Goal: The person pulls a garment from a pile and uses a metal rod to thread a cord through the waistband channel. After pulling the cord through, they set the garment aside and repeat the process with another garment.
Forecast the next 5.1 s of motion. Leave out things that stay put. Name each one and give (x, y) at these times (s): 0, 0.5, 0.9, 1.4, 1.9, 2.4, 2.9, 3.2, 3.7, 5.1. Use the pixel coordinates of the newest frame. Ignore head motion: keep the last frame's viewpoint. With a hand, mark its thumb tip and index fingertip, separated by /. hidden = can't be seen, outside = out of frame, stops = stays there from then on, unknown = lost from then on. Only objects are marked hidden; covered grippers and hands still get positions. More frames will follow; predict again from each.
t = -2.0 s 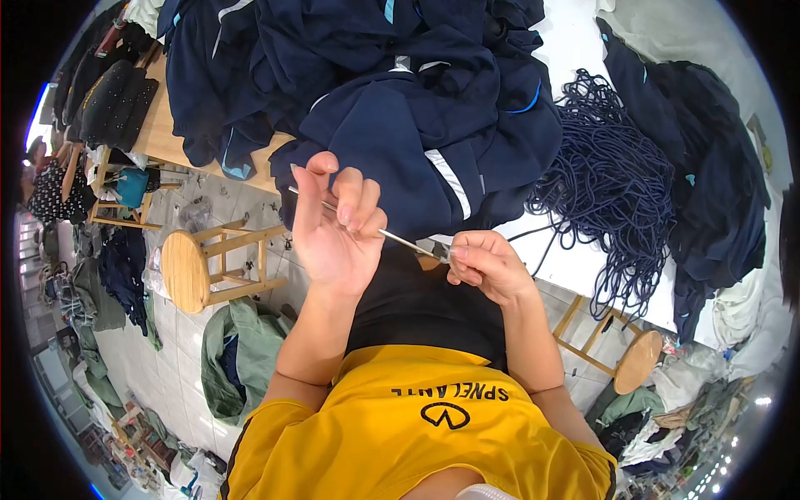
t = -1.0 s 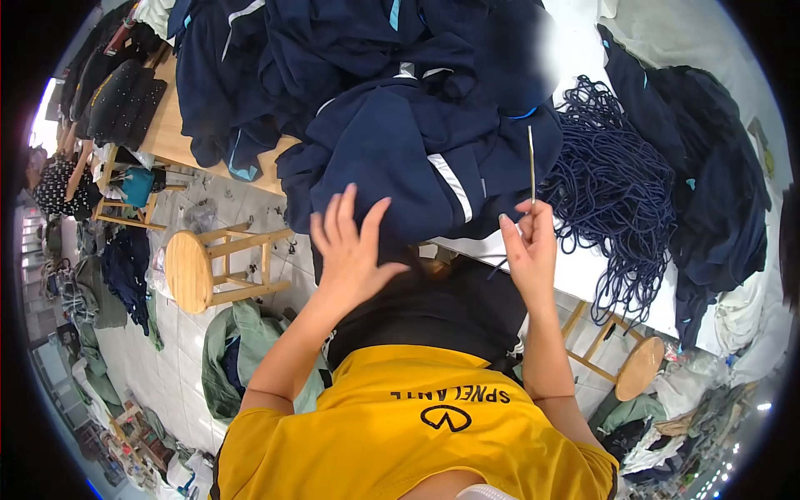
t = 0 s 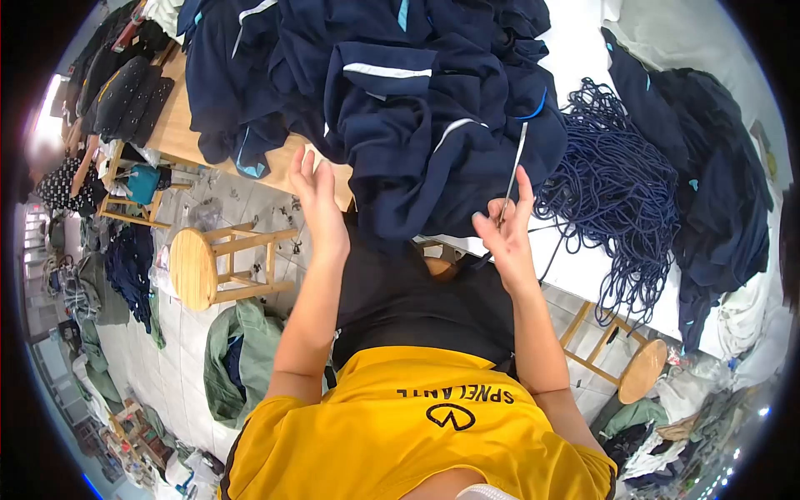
metal threading rod: (514, 172) (450, 174) (562, 130) (574, 141) (520, 180) (512, 191) (504, 239) hidden hidden (485, 195)
navy pants with white stripes: (400, 150) (399, 157) (447, 161) (466, 170) (457, 173) (451, 177) (442, 138) (448, 154) (450, 176) (448, 167)
navy drawstring cord: (540, 229) (516, 232) (519, 237) (522, 229) (536, 257) (535, 260) (531, 263) (528, 265) hidden (500, 242)
left hand: (326, 163)/(296, 147) (345, 147)/(362, 145) (338, 133)/(379, 128) (476, 156)/(489, 130) (483, 138)/(481, 142) (471, 153)/(472, 156) (488, 223)/(489, 209) (415, 197)/(427, 178) (441, 253)/(435, 229) (403, 185)/(393, 169)
right hand: (476, 218)/(511, 172) (420, 238)/(434, 204) (582, 163)/(562, 155) (557, 164)/(546, 161) (559, 213)/(553, 194) (554, 225)/(545, 206) (475, 252)/(500, 168) (527, 222)/(537, 220) (519, 225)/(530, 218) (543, 204)/(523, 238)

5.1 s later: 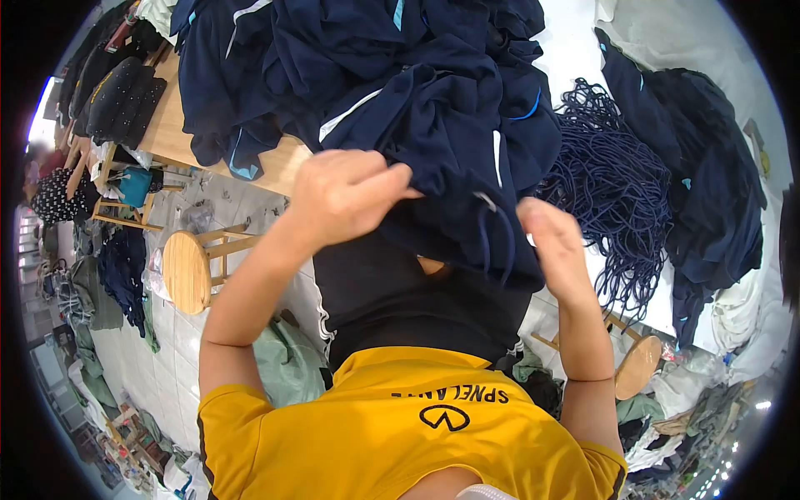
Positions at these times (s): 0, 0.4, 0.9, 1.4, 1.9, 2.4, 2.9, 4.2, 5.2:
metal threading rod: (482, 197) (505, 185) hidden hidden hidden hidden hidden hidden hidden
navy pants with white stripes: (444, 169) (447, 158) (481, 178) (454, 179) (446, 162) (402, 151) (498, 184) (490, 198) (475, 212)
navy drawstring cord: (498, 244) (483, 235) hidden hidden hidden hidden hidden hidden hidden
left hand: (400, 187)/(391, 172) (395, 167)/(396, 151) (463, 180)/(473, 161) (464, 262)/(458, 245) (484, 234)/(462, 235) (246, 78)/(245, 81) (510, 208)/(505, 184) (478, 274)/(469, 252) (453, 298)/(427, 278)
right hand: (540, 206)/(520, 240) (507, 203)/(496, 185) (506, 227)/(552, 152) (575, 181)/(581, 190) (510, 224)/(519, 181) (467, 270)/(461, 253) (627, 190)/(637, 188) (596, 235)/(617, 242) (564, 276)/(575, 276)

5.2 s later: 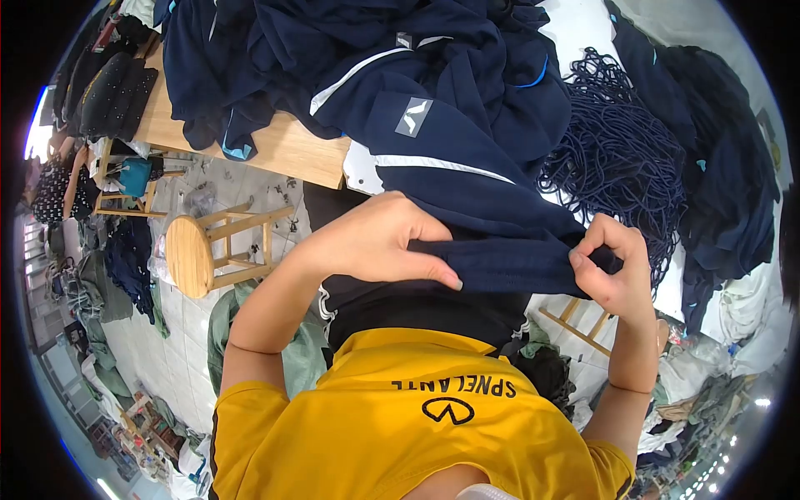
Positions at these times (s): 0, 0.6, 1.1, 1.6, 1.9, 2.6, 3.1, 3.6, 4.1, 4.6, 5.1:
navy pants with white stripes: (475, 187) (469, 195) (451, 180) (458, 146) (493, 171) (464, 164) (455, 169) (441, 168) (422, 150) (440, 184) (430, 179)
left hand: (451, 283)/(423, 260) (441, 309)/(435, 282) (466, 251)/(476, 238) (325, 19)/outside (512, 156)/(525, 130) (440, 233)/(435, 211) (461, 253)/(454, 227) (473, 254)/(469, 237) (377, 147)/(371, 135) (439, 241)/(441, 231) (449, 270)/(444, 246)
right hand: (574, 261)/(586, 261) (555, 309)/(559, 232) (484, 261)/(511, 141) (496, 302)/(669, 274) (596, 208)/(599, 182) (607, 234)/(636, 247) (596, 232)/(619, 233) (467, 270)/(576, 119) (525, 244)/(594, 165) (567, 213)/(577, 209) (509, 272)/(512, 222)

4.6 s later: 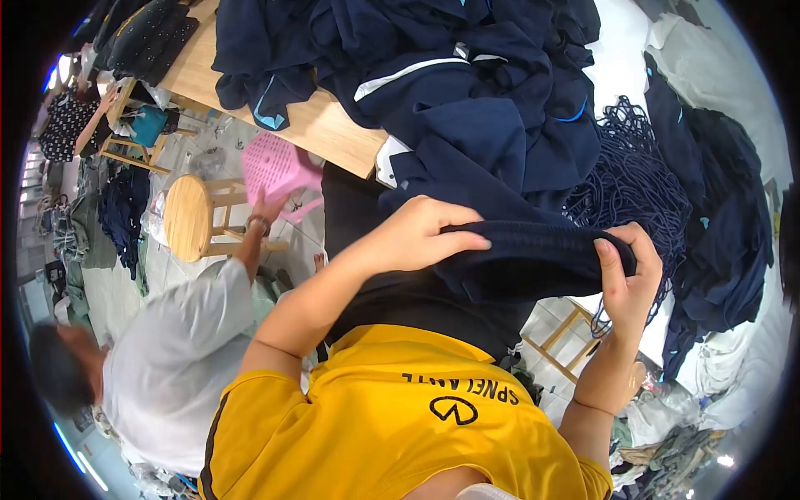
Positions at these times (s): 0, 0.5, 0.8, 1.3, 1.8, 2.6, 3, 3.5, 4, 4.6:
metal threading rod: hidden hidden hidden hidden hidden hidden hidden hidden (498, 229) (397, 81)
navy pants with white stripes: (488, 194) (481, 187) (477, 181) (319, 103) (441, 155) (453, 165) (445, 164) (445, 169) (434, 174) (472, 166)
left hand: (475, 246)/(476, 238) (483, 275)/(478, 253) (489, 242)/(493, 224) unknown
right hand: (596, 241)/(604, 240) (539, 285)/(551, 240) (552, 255)/(581, 181) (535, 278)/(596, 224) (559, 251)/(571, 218) (565, 286)/(581, 295) (510, 270)/(523, 259) (535, 273)/(555, 287) (537, 266)/(553, 279) (523, 206)/(555, 149)

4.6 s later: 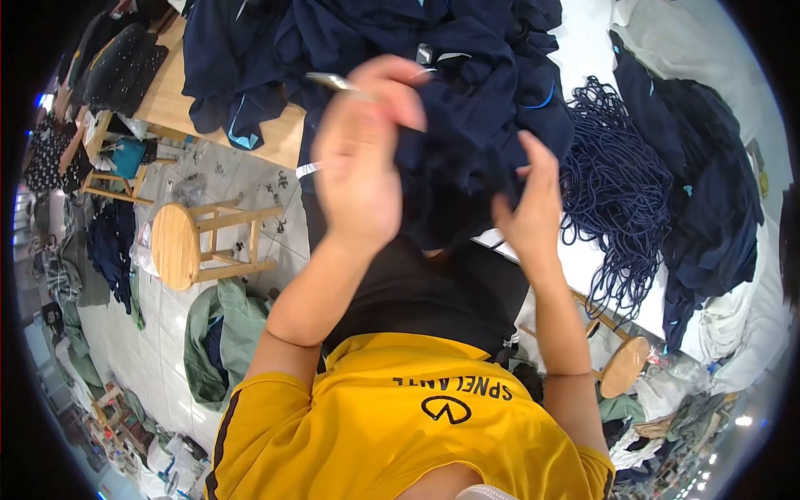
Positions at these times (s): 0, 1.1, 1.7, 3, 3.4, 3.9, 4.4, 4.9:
metal threading rod: (350, 87) (338, 58) (321, 95) hidden (359, 173) (359, 195) (401, 199) hidden
navy pants with white stripes: (444, 162) (479, 182) (489, 184) (754, 135) (710, 179) stops
navy drawstring cord: hidden (475, 94) (399, 125) hidden hidden hidden hidden hidden
navy drawstring cord: hidden hidden hidden hidden hidden (638, 180) (516, 201) (524, 180)
left hand: (372, 110)/(421, 113) (268, 63)/(260, 57) (331, 79)/(311, 75) (304, 165)/(294, 115) (398, 162)/(409, 136) (396, 176)/(407, 164) (407, 202)/(422, 199) (61, 300)/(55, 295)
right hand: (498, 196)/(523, 135) (478, 133)/(455, 113) (528, 132)/(522, 106) unknown

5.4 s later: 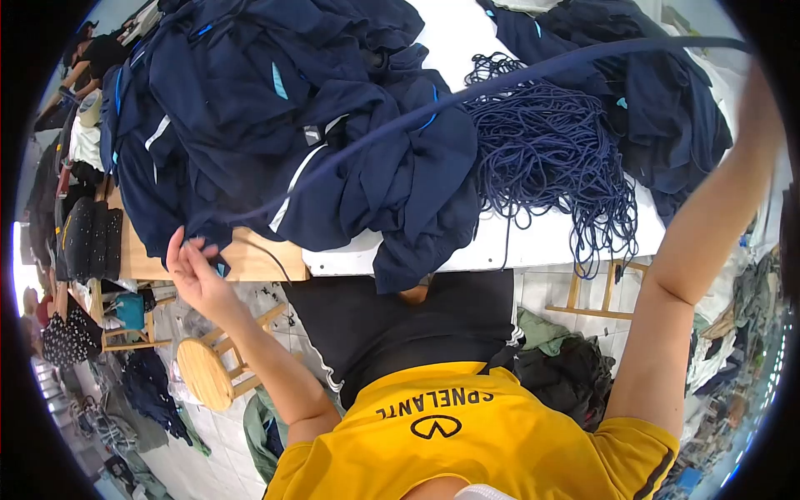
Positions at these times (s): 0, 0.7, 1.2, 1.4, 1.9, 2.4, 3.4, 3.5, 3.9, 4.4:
metal threading rod: hidden (422, 307) (336, 252) (323, 250) (330, 266) (348, 281) (616, 141) (635, 132) (457, 175) (448, 144)
navy pants with blue trim: (428, 175) (428, 175) (428, 175) (428, 175) (428, 175) (428, 175) (428, 175) (425, 173) (382, 213) (405, 216)
navy drawstring cord: (425, 112) (416, 219) (422, 208) (419, 231) (387, 236) (402, 241) (466, 241) (472, 242) (493, 242) (485, 270)
left hand: (189, 245)/(182, 229) (445, 305)/(464, 292) (275, 256)/(285, 224) (266, 250)/(271, 218) (284, 267)/(269, 227) (324, 278)/(295, 232) (425, 286)/(402, 234) (413, 288)/(403, 250) (285, 256)/(323, 235) (307, 213)/(297, 191)

